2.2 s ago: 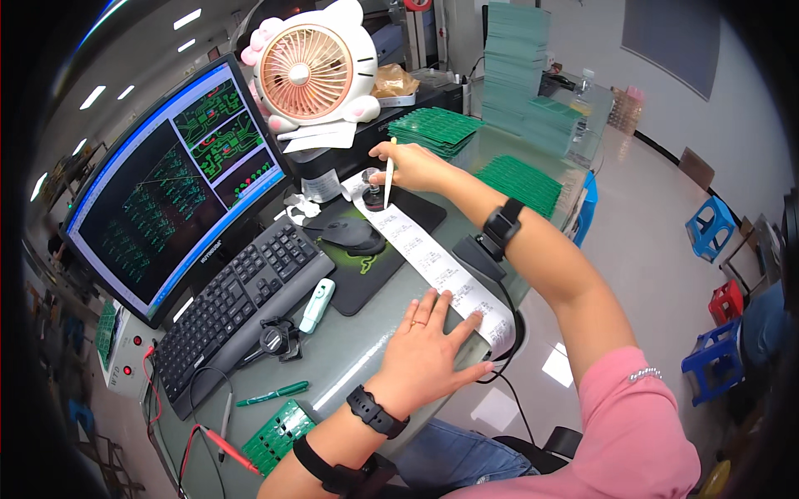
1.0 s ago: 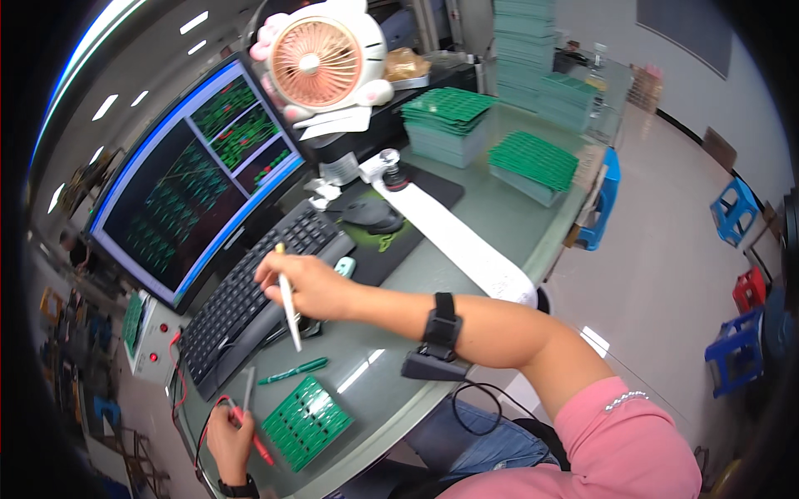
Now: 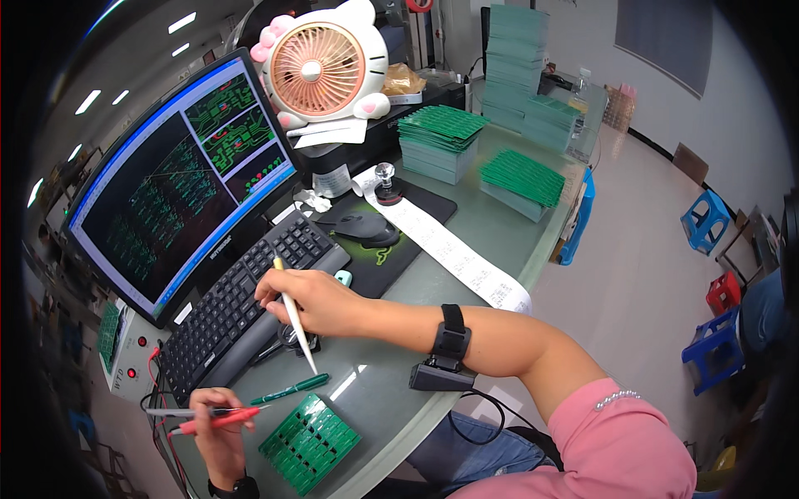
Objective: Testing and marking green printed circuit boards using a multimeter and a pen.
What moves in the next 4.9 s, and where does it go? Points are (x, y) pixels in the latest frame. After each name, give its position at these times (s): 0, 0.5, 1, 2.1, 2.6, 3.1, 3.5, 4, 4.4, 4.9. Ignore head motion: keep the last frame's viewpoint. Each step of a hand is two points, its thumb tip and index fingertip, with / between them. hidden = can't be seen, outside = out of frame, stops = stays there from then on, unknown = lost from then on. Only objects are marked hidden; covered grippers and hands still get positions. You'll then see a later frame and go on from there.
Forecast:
white craft knife with yellow collar: (296, 319) (332, 217) (314, 235) (324, 228) (336, 276) (330, 417) (318, 451) (272, 421) (291, 396) (287, 381)
red test probe: (220, 420) (275, 439) (281, 438) (285, 435) (218, 407) (222, 400) (219, 399) (178, 425) (233, 435) (246, 439)
gray test probe: (200, 412) (259, 424) (263, 421) (271, 412) (204, 395) (205, 390) (203, 387) (165, 416) (218, 408) (265, 378)
green printed circuit board: (308, 444) (308, 444) (308, 444) (308, 444) (308, 444) (308, 444) (285, 468) (265, 479) (263, 445) (287, 438)
left hand: (194, 400)/(216, 399) (287, 420)/(308, 423) (295, 420)/(314, 423) (299, 416)/(321, 419) (215, 384)/(242, 379) (217, 382)/(236, 373) (214, 378)/(234, 376) (158, 402)/(195, 401) (233, 412)/(273, 421) (257, 418)/(280, 435)
right hand: (270, 310)/(267, 296) (304, 209)/(308, 214) (293, 228)/(298, 225) (302, 221)/(313, 217) (291, 276)/(292, 270) (334, 448)/(295, 413) (334, 476)/(283, 439) (283, 463)/(214, 427) (289, 440)/(258, 404) (250, 395)/(264, 385)

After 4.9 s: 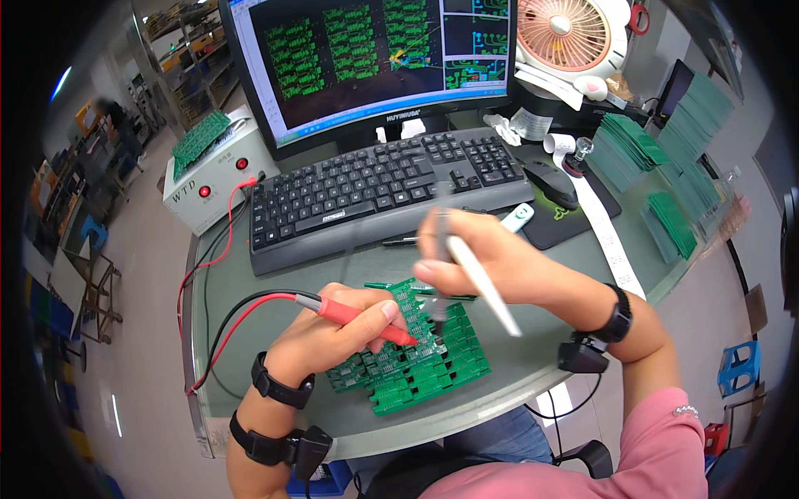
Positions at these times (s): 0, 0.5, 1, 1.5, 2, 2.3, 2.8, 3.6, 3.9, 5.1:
white craft knife with yellow collar: (477, 277) (523, 312) (524, 318) (524, 318) (524, 319) (525, 320) (525, 323) (517, 335) (518, 338) (476, 354)
red test probe: (366, 323) (363, 324) (362, 337) (371, 346) (371, 350) (372, 353) (373, 352) (373, 359) (374, 361) (375, 345)
gray test probe: (441, 262) (500, 303) (508, 309) (510, 310) (511, 309) (511, 310) (515, 317) (507, 324) (507, 327) (461, 344)
left hand: (397, 303)/(395, 334) (397, 315)/(395, 335) (400, 336)/(384, 328) (407, 350)/(387, 337) (405, 352)/(387, 338) (401, 355)/(387, 339) (400, 353)/(389, 338) (399, 360)/(387, 345) (399, 363)/(388, 347) (385, 334)/(370, 332)
right hand: (418, 274)/(434, 269) (471, 326)/(485, 308) (471, 335)/(486, 315) (470, 336)/(486, 315) (469, 336)/(486, 315) (470, 337)/(487, 315) (470, 338)/(488, 319) (465, 343)/(481, 327) (465, 345)/(480, 330) (446, 348)/(465, 327)

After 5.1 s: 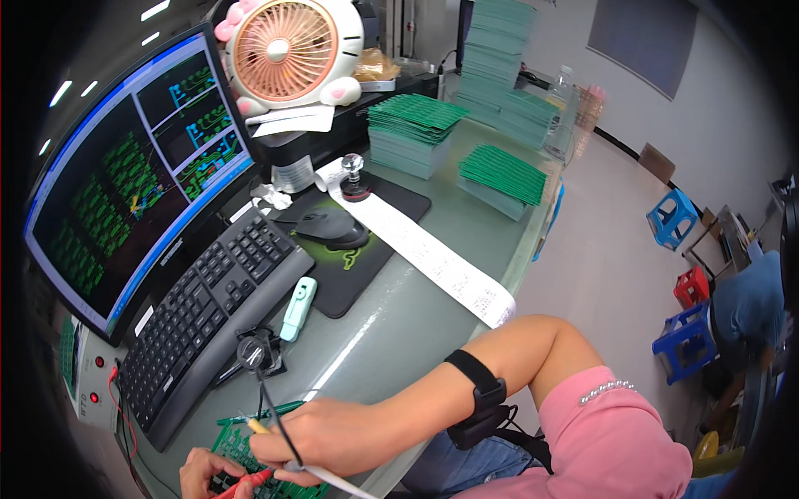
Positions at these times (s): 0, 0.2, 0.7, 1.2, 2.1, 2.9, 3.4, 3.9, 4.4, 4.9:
white craft knife with yellow collar: (312, 468) (303, 474) (300, 478) (301, 479) (303, 477) (302, 479) (302, 476) (221, 479) (242, 423) (237, 455)
red test probe: (245, 485) (248, 482) (250, 481) (249, 482) (249, 481) (248, 482) (245, 484) (231, 495) (233, 475) (232, 488)
gray test probe: (292, 467) (282, 476) hidden hidden (279, 480) (278, 482) (278, 480) (231, 465) (193, 448) (187, 465)
left hand: (245, 475)/(237, 476) (246, 476)/(233, 477) (245, 479)/(234, 478) (246, 480)/(232, 478) (244, 478)/(233, 478) (243, 479)/(233, 479) (242, 478)/(232, 478) (263, 485)/(256, 466) (256, 474)/(247, 461) (255, 484)/(243, 471)
right hand: (284, 474)/(283, 454) (286, 478)/(263, 449) (286, 479)/(245, 433) (286, 480)/(249, 437) (282, 481)/(247, 434) (285, 479)/(246, 434) (284, 485)/(263, 453) (205, 477)/(194, 444) (183, 442)/(196, 409) (208, 470)/(207, 434)

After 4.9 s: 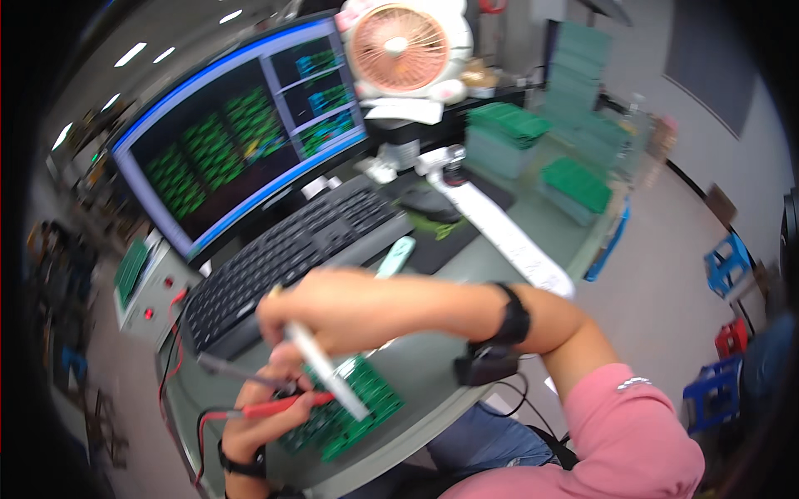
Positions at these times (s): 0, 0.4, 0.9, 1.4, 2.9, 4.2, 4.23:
white craft knife with yellow collar: (318, 362) (292, 397) (293, 396) (311, 366) (388, 193) (378, 214) (379, 212)
red test probe: (287, 404) (259, 403) (269, 406) (209, 385) (199, 369) stops
gray test probe: (250, 374) (233, 371) (235, 376) (173, 366) (181, 361) stops
green printed circuit board: (315, 409) (315, 409) (315, 409) (256, 372) (341, 411) stops
left hand: (313, 403)/(304, 390) (297, 390)/(293, 387) (294, 396)/(284, 381) (183, 357)/(218, 369) (177, 347)/(201, 351) (182, 342)/(207, 347) (182, 342)/(207, 347)
right hand: (286, 369)/(293, 340) (284, 389)/(288, 359) (285, 391)/(286, 362) (277, 399)/(257, 329) (369, 181)/(373, 182) (347, 202)/(356, 198) (349, 200)/(358, 196)

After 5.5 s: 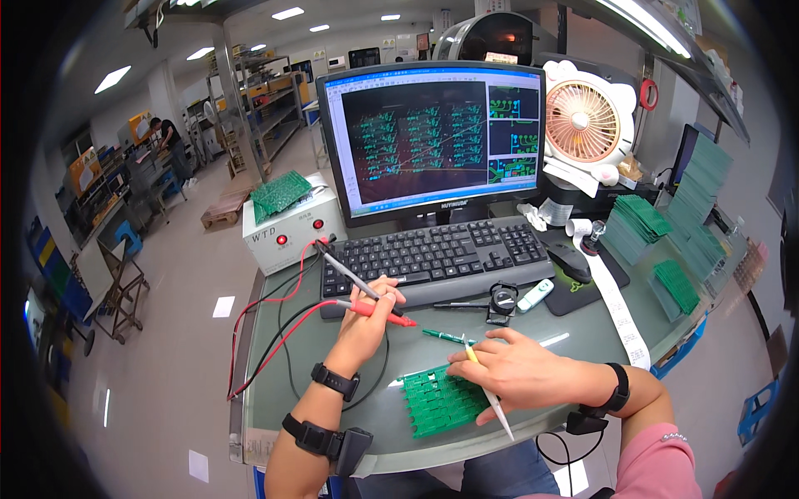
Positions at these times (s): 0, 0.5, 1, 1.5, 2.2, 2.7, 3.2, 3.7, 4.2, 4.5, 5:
white craft knife with yellow collar: (489, 392) (493, 386) (494, 387) (494, 388) (493, 386) (511, 326) (492, 313) (555, 320) (537, 361) (530, 370) (531, 372)
red test probe: (382, 314) (387, 310) (385, 310) (386, 310) (388, 311) (357, 316) (412, 359) (422, 358) (419, 366) (420, 369) (425, 374)
gray test probe: (358, 282) (367, 279) (366, 278) (366, 278) (370, 275) (341, 288) (418, 310) (524, 310) (526, 346) (530, 353) (531, 355)
green printed circuit board: (452, 397) (445, 397) (444, 399) (444, 400) (446, 398) (447, 300) (422, 374) (429, 376) stops
left hand: (390, 295)/(400, 305) (394, 291)/(403, 300) (394, 292)/(403, 301) (395, 292)/(404, 300) (400, 294)/(406, 303) (333, 282)/(375, 305) (437, 345)/(430, 371) (448, 348)/(437, 373) (447, 367)/(438, 372) (445, 374)/(439, 369) (451, 379)/(440, 365)
right hand: (484, 418)/(462, 369) (483, 417)/(463, 370) (482, 417)/(463, 373) (482, 417)/(464, 374) (481, 415)/(465, 371) (474, 345)/(461, 304) (450, 313)/(439, 298) (498, 320)/(506, 328) (497, 366)/(507, 357) (492, 378)/(504, 366) (491, 381)/(503, 368)

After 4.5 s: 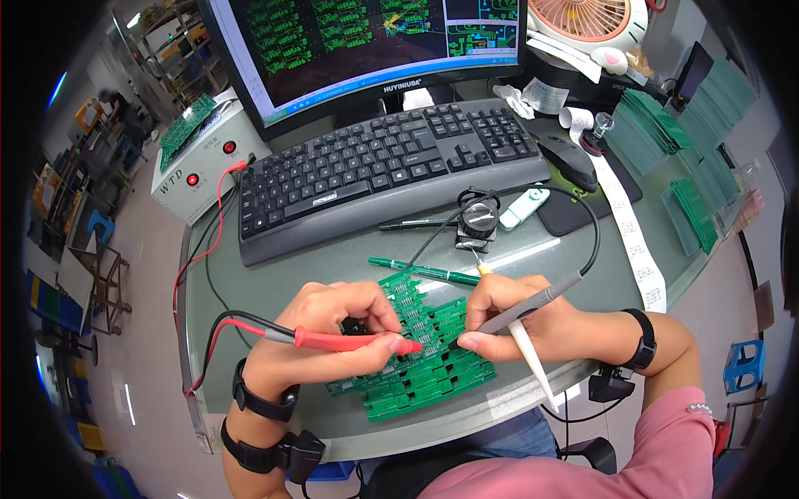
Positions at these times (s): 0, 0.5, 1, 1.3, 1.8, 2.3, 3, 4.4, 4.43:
white craft knife with yellow collar: (521, 336) (521, 338) (522, 333) (522, 333) (522, 333) (521, 298) (412, 361) (502, 371) (504, 371)
red test probe: (357, 342) (365, 348) (367, 354) (367, 354) (368, 355) (352, 340) (251, 316) (294, 356) (295, 355)
gray test probe: (521, 309) (523, 310) (523, 310) (523, 311) (524, 312) (486, 254) (191, 287) (298, 297) (299, 297)
green printed circuit board: (380, 336) (380, 336) (380, 336) (380, 336) (380, 336) (380, 336) (356, 246) (436, 351) (436, 351)
left hand: (394, 346)/(386, 337) (403, 353)/(386, 332) (404, 354)/(386, 338) (402, 355)/(386, 340) (400, 354)/(387, 340) (392, 341)/(398, 295) (207, 264)/(258, 292) (328, 346)/(339, 386) (328, 346)/(339, 385)
right hand: (464, 348)/(482, 327) (464, 351)/(480, 330) (464, 340)/(483, 321) (466, 339)/(483, 322) (465, 340)/(481, 323) (440, 289)/(467, 269) (355, 403)/(347, 292) (436, 396)/(428, 384) (437, 396)/(431, 384)

